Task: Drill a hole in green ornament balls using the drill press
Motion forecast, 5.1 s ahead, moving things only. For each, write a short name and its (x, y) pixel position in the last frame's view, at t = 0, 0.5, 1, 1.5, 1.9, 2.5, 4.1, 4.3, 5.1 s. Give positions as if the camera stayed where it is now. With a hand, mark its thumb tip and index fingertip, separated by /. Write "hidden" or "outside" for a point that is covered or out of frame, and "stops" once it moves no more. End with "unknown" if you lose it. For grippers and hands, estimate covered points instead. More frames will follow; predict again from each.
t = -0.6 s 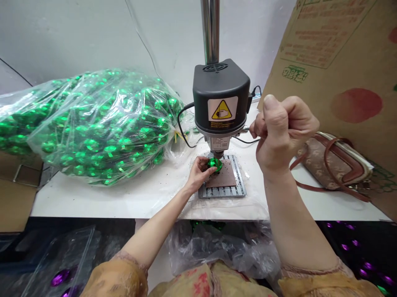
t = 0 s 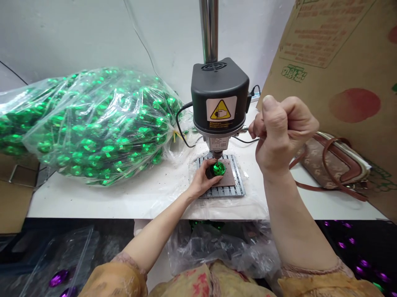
drill press feed lever: (249, 130) (249, 133) (249, 135) (249, 139) (249, 136) (248, 124) (277, 98) (258, 112) (250, 123)
green ornament ball: (218, 169) (218, 169) (218, 169) (219, 169) (218, 169) (222, 235) hidden hidden hidden
green ornament ball: hidden hidden hidden hidden hidden hidden hidden (180, 169) (205, 168)
left hand: (223, 176)/(217, 163) (223, 177)/(217, 163) (222, 177)/(216, 162) (222, 177)/(216, 162) (223, 177)/(216, 162) (220, 247)/(227, 240) unknown
right hand: (268, 98)/(271, 128) (265, 119)/(274, 146) (261, 133)/(272, 156) (258, 146)/(270, 165) (264, 134)/(270, 158) (260, 79)/(270, 112) (267, 55)/(269, 105) (263, 70)/(267, 110) (262, 76)/(269, 112)

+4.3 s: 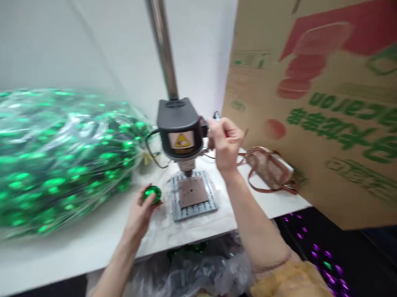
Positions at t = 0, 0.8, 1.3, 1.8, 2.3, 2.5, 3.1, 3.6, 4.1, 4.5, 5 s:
drill press feed lever: (209, 142) (206, 150) (206, 150) (206, 151) (207, 156) (207, 158) (208, 160) (208, 162) (205, 152) stops
clear plastic bag of green balls: (62, 158) (62, 158) (62, 158) (62, 158) (62, 158) (62, 158) (62, 158) (62, 158) (62, 158) (62, 158) (15, 168)
green ornament ball: (151, 196) (178, 190) (186, 187) (190, 189) (190, 189) (190, 189) (190, 190) (190, 190) (196, 230) (191, 256) hidden
left hand: (160, 197)/(153, 188) (178, 186)/(178, 179) (188, 189)/(184, 179) (195, 193)/(189, 181) (195, 194)/(188, 182) (195, 194)/(189, 182) (195, 194)/(189, 183) (195, 194)/(188, 183) (202, 239)/(197, 223) (185, 268)/(192, 264) (124, 191)/(112, 192)
right hand: (206, 116)/(215, 140) (207, 119)/(217, 141) (208, 120)/(218, 142) (208, 122)/(218, 143) (215, 151)/(225, 169) (215, 156)/(225, 172) (214, 166)/(223, 180) (212, 173)/(223, 186) (205, 121)/(217, 144) (207, 125)/(217, 144) (207, 127)/(215, 146)

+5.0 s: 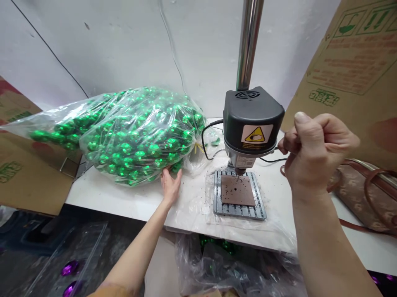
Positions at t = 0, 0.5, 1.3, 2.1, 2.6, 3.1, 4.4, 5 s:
drill press feed lever: (279, 147) (279, 144) (280, 145) (279, 145) (280, 147) (281, 148) (283, 152) (280, 156)
green ornament ball: hidden hidden hidden hidden (200, 160) (227, 178) (236, 184) (237, 185)
left hand: (179, 168)/(171, 166) (173, 130)/(177, 140) unknown
right hand: (297, 116)/(301, 143) (297, 116)/(303, 144) (299, 115)/(304, 142) (298, 114)/(303, 144) (300, 116)/(302, 146) (302, 116)/(305, 145) (302, 134)/(307, 161) (296, 157)/(302, 180)

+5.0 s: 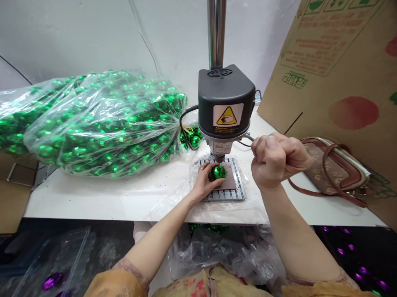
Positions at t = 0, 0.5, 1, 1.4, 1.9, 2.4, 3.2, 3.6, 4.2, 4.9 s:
green ornament ball: (219, 172) (219, 172) (219, 172) (231, 234) hidden hidden hidden hidden hidden hidden
green ornament ball: hidden hidden hidden hidden hidden hidden (209, 167) (216, 169) (219, 172) (220, 172)
left hand: (225, 179)/(219, 164) (225, 179)/(219, 165) (225, 178)/(219, 164) (234, 242)/(232, 225) (186, 161)/(193, 160) (189, 149)/(185, 140) (212, 166)/(204, 161) (219, 170)/(213, 162) (223, 178)/(218, 166) (224, 178)/(218, 166)
right hand: (266, 140)/(272, 162) (263, 150)/(272, 169) (264, 144)/(272, 166) (268, 103)/(274, 131) (269, 105)/(271, 132) (269, 106)/(271, 133) (273, 106)/(274, 136) (273, 107)/(276, 136) (270, 119)/(277, 147) (262, 154)/(270, 170)

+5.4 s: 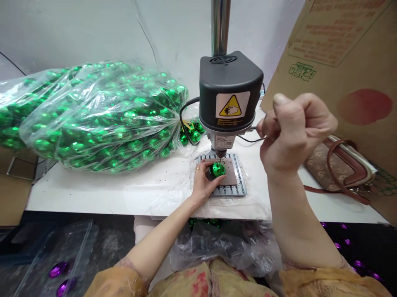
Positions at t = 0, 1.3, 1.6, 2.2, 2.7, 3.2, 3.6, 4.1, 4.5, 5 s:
drill press feed lever: (257, 128) (256, 127) (258, 128) (260, 128) (260, 128) (258, 133) (257, 136) (256, 139) (259, 126) (257, 126)
green ornament ball: hidden (183, 150) (201, 166) (217, 166) (220, 167) (220, 168) (220, 168) (220, 168) (217, 187) hidden
left hand: (223, 176)/(214, 165) (188, 151)/(183, 142) (199, 162)/(201, 160) (221, 170)/(215, 158) (226, 173)/(218, 161) (226, 174)/(218, 161) (226, 173)/(218, 161) (226, 174)/(218, 162) (227, 195)/(217, 182) (184, 169)/(186, 168)
right hand: (277, 101)/(280, 132) (280, 99)/(279, 130) (279, 98)/(277, 129) (282, 98)/(283, 131) (281, 99)/(282, 133) (276, 130)/(281, 154) (269, 142)/(277, 162) (264, 151)/(272, 169) (275, 84)/(289, 118) (278, 91)/(282, 120)

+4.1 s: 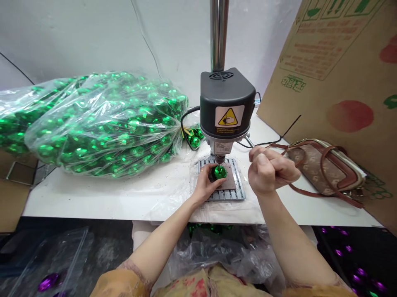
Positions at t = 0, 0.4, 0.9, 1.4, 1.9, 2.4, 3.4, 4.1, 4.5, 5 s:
drill press feed lever: (252, 145) (253, 134) (252, 134) (251, 133) (253, 133) (254, 134) (253, 141) (253, 141) (254, 135) (252, 134)
green ornament ball: (220, 172) (217, 191) hidden hidden hidden hidden hidden hidden hidden hidden
green ornament ball: hidden hidden (194, 144) (193, 143) (206, 169) (217, 170) (219, 172) (219, 172) (230, 236) hidden
left hand: (225, 178)/(217, 166) (226, 199)/(216, 186) (184, 173)/(186, 172) (197, 139)/(193, 135) (206, 171)/(202, 161) (219, 175)/(212, 163) (225, 178)/(217, 166) (225, 178)/(217, 166) (231, 243)/(234, 236) (183, 153)/(187, 151)
right hand: (259, 156)/(267, 173) (265, 99)/(279, 127) (268, 104)/(273, 129) (267, 106)/(270, 133) (269, 104)/(274, 134) (270, 104)/(276, 134) (263, 145)/(270, 164) (264, 145)/(270, 168) (269, 106)/(277, 136) (267, 109)/(271, 136)

